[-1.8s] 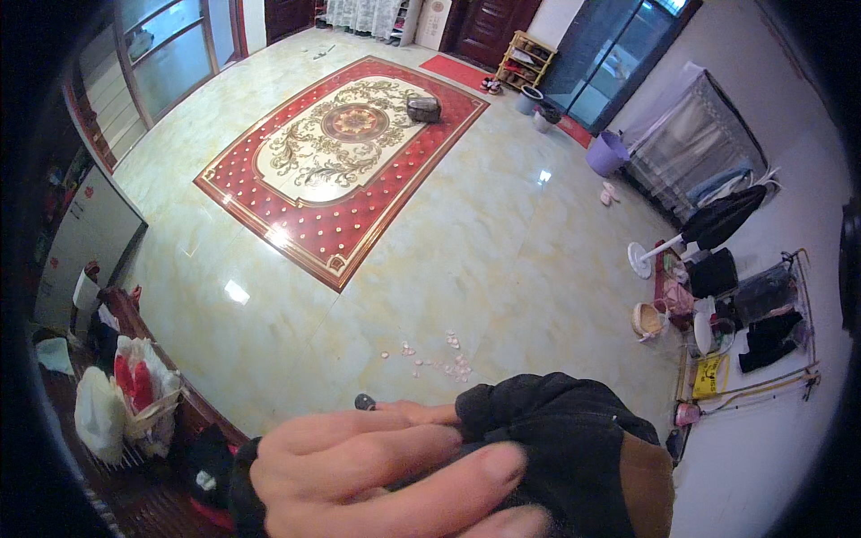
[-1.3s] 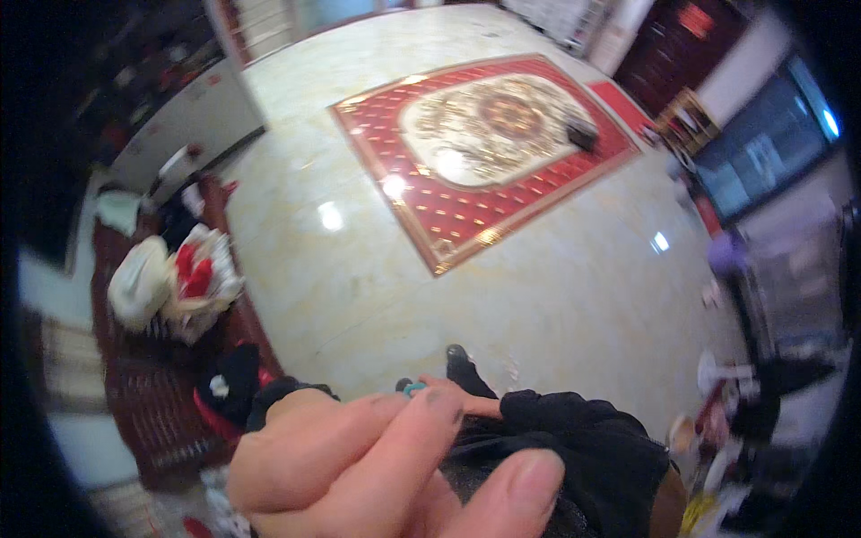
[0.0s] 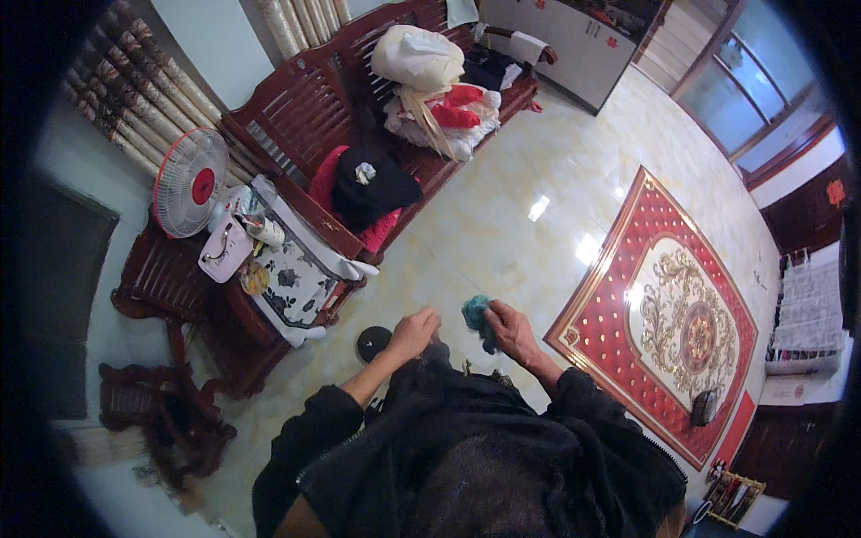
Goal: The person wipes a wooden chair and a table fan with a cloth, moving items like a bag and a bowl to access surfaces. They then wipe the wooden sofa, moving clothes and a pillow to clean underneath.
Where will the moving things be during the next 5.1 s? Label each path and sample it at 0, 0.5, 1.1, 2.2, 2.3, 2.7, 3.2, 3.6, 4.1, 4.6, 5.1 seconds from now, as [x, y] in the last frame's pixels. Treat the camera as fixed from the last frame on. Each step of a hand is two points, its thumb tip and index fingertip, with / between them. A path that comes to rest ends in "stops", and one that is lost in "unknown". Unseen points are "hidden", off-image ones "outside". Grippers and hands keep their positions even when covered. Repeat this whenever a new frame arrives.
teal cleaning cloth: [476, 317] [372, 293] [370, 198] [324, 230] [322, 229] [299, 211] [290, 195] [295, 200] stops
small cream-white sock: [363, 172] [363, 172] [363, 172] [363, 172] [363, 172] [363, 172] [363, 172] [365, 177] [357, 170] [361, 172] [382, 190]
small white and blue sock: [370, 176] [370, 176] [370, 176] [370, 176] [370, 176] [370, 176] [384, 182] [380, 177] [369, 164] [374, 169] [387, 189]
left hand: [437, 315]/[436, 322] [374, 271]/[397, 268] [363, 191]/[368, 194] [353, 237]/[331, 232] [351, 234]/[328, 231] [322, 214]/[303, 210] [310, 198]/[296, 192] [372, 189]/[365, 188] [359, 181]/[361, 183] [365, 181]/[367, 183] [387, 197]/[388, 203]
right hand: [483, 313]/[482, 311] [393, 254]/[393, 260] [379, 198]/[378, 192] [395, 236]/[395, 240] [401, 232]/[400, 236] [388, 194]/[387, 191] [392, 187]/[396, 188] [391, 180]/[389, 182] [381, 172]/[379, 166] [381, 175]/[380, 172] [392, 197]/[392, 199]

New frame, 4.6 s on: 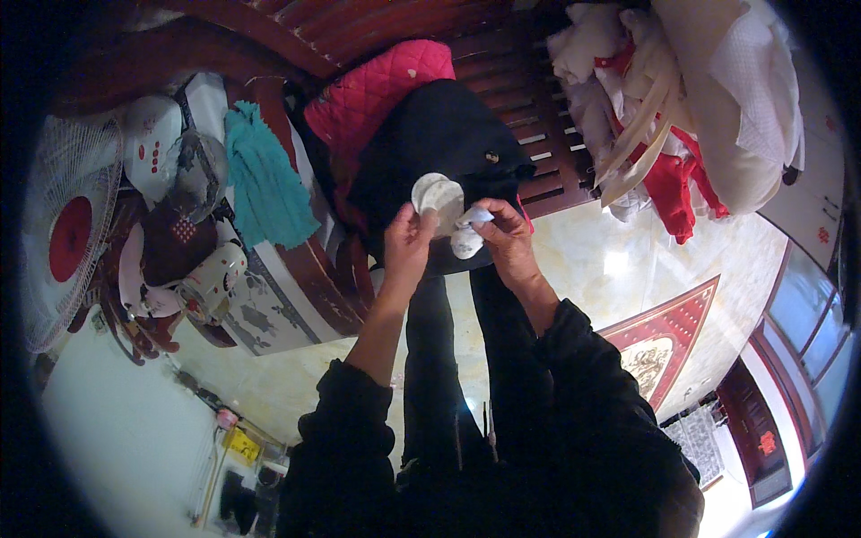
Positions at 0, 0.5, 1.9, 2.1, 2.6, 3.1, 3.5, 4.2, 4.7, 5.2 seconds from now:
teal cleaning cloth: [266, 180] [266, 180] [255, 162] [249, 145] [252, 108] [312, 225] [376, 291] [383, 295] [422, 288] [419, 362]
small cream-white sock: [437, 199] [460, 246] [440, 209] stops
small white and blue sock: [470, 234] [471, 263] [444, 213] [444, 213] [444, 213] [444, 213] [444, 213] [444, 213] [444, 213] hidden
left hand: [436, 212]/[439, 203] [461, 259]/[457, 254] [307, 198]/[272, 168] [306, 164]/[274, 134] [297, 110]/[287, 90] [359, 260]/[352, 246] [399, 321]/[392, 302] [404, 331]/[401, 328] [418, 321]/[411, 302] [400, 401]/[388, 381]
right hand: [476, 223]/[477, 204] [469, 250]/[468, 247] [419, 268]/[417, 256] [361, 305]/[349, 278] [362, 308]/[342, 277] [434, 307]/[421, 288] [430, 321]/[421, 313] [458, 323]/[449, 315] [443, 286]/[435, 287] [409, 324]/[375, 309]

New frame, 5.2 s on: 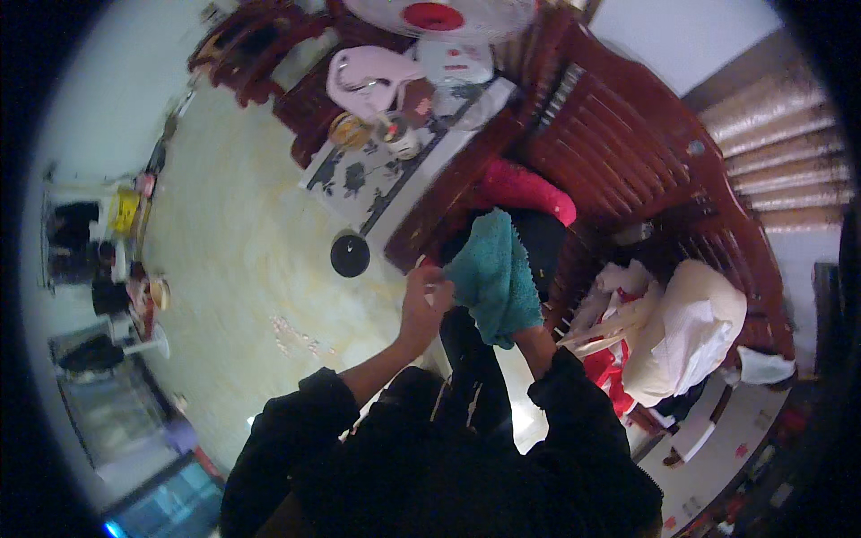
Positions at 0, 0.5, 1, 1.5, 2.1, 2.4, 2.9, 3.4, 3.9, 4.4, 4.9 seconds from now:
teal cleaning cloth: [495, 276] [342, 444] [335, 478] [297, 475] [315, 504] [322, 528] [315, 530] [295, 533] [292, 530] outside outside
left hand: [448, 286]/[442, 277] [329, 458]/[331, 449] [347, 495]/[353, 489] [325, 497]/[321, 492] [333, 507]/[335, 503] [340, 530]/[339, 529] [338, 537]/[341, 537] [312, 536]/outside [307, 536]/outside outside outside
right hand: [500, 264]/[483, 248] [339, 417]/[338, 427] [308, 471]/[309, 465] [279, 463]/[274, 453] [299, 506]/[301, 505] [298, 520]/[300, 521] [294, 523]/[298, 524] [274, 522]/[278, 526] [275, 520]/[281, 525] [280, 534]/outside outside

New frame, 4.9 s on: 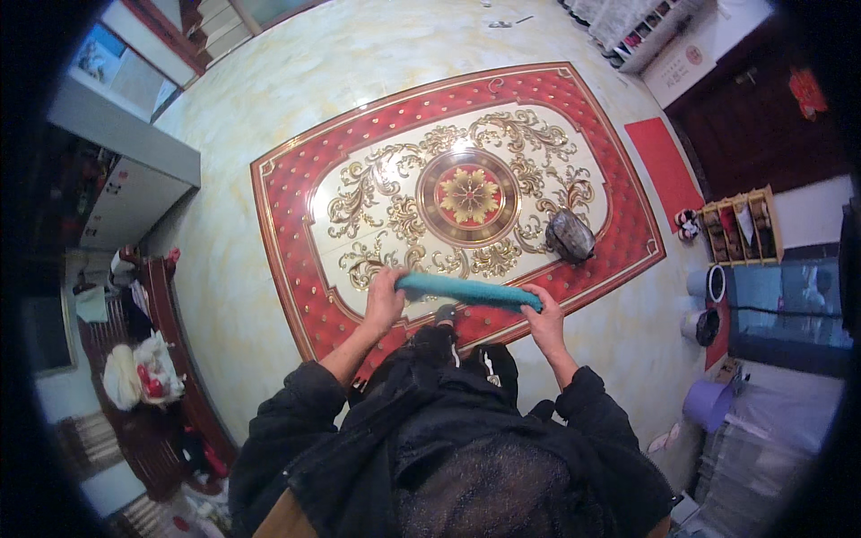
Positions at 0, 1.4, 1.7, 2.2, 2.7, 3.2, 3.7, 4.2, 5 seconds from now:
teal cleaning cloth: [468, 291] [399, 322] [327, 349] [312, 430] [257, 425] [244, 469] [202, 464] [178, 447] [159, 445]
left hand: [400, 291]/[406, 272] [384, 323]/[367, 315] [367, 355]/[369, 346] [310, 448]/[316, 417] [258, 425]/[264, 412] [239, 469]/[247, 461] [200, 460]/[201, 459] [178, 451]/[173, 441] [162, 454]/[157, 445]
right hand: [524, 309]/[525, 289] [389, 286]/[389, 303] [333, 330]/[333, 336] [331, 424]/[312, 425] [271, 426]/[271, 425] [234, 455]/[242, 450] [198, 458]/[208, 467] [174, 447]/[176, 444] [143, 426]/[142, 429]

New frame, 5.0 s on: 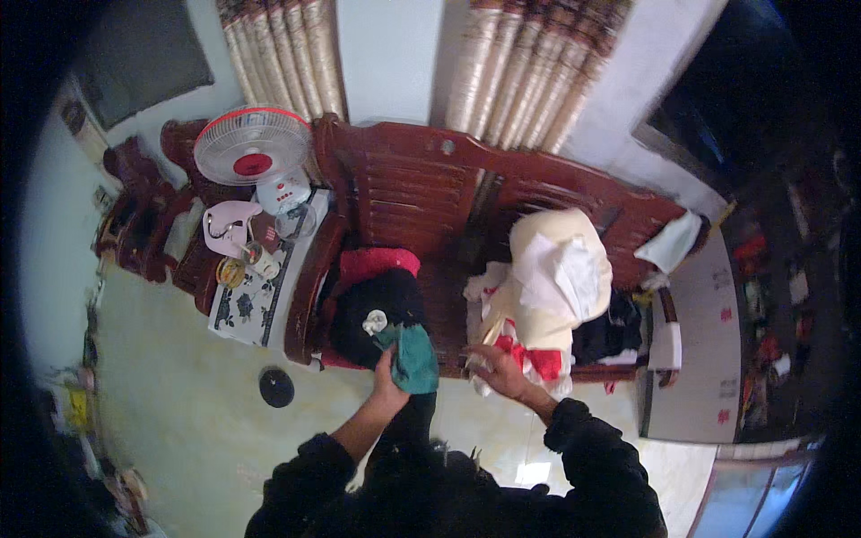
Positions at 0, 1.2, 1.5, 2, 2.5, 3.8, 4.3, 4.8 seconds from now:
teal cleaning cloth: [413, 358] [442, 198] [378, 180] [384, 196] [396, 221] [513, 163] [536, 190] [586, 238]
left hand: [391, 342]/[415, 336] [440, 208]/[453, 195] [394, 181]/[372, 175] [398, 200]/[384, 194] [406, 223]/[388, 219] [530, 177]/[525, 162] [527, 199]/[546, 198] [587, 251]/[587, 243]
right hand: [471, 371]/[465, 348] [555, 188]/[564, 168] [551, 186]/[563, 168] [509, 225]/[513, 196] [468, 285]/[466, 262] [522, 259]/[521, 240] [574, 264]/[574, 250] [592, 243]/[579, 236]

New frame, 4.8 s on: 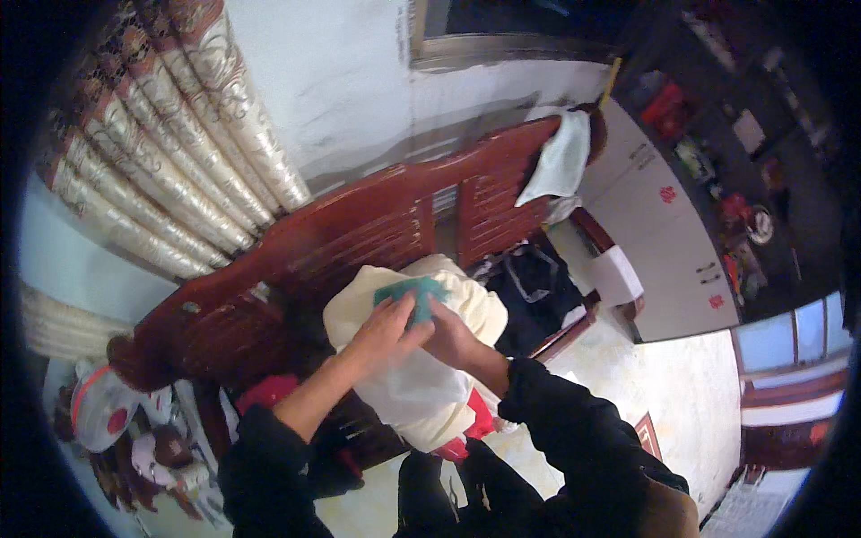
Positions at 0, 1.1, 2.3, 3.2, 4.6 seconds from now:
teal cleaning cloth: [413, 297] [473, 149] [497, 181] [537, 197] [526, 227]
left hand: [423, 323]/[418, 302] [441, 261]/[435, 250] [490, 135]/[473, 146] [498, 132]/[479, 142] [501, 127]/[484, 139]
right hand: [424, 303]/[403, 296] [493, 171]/[478, 131] [477, 194]/[501, 173] [523, 197]/[530, 197] [514, 229]/[526, 226]

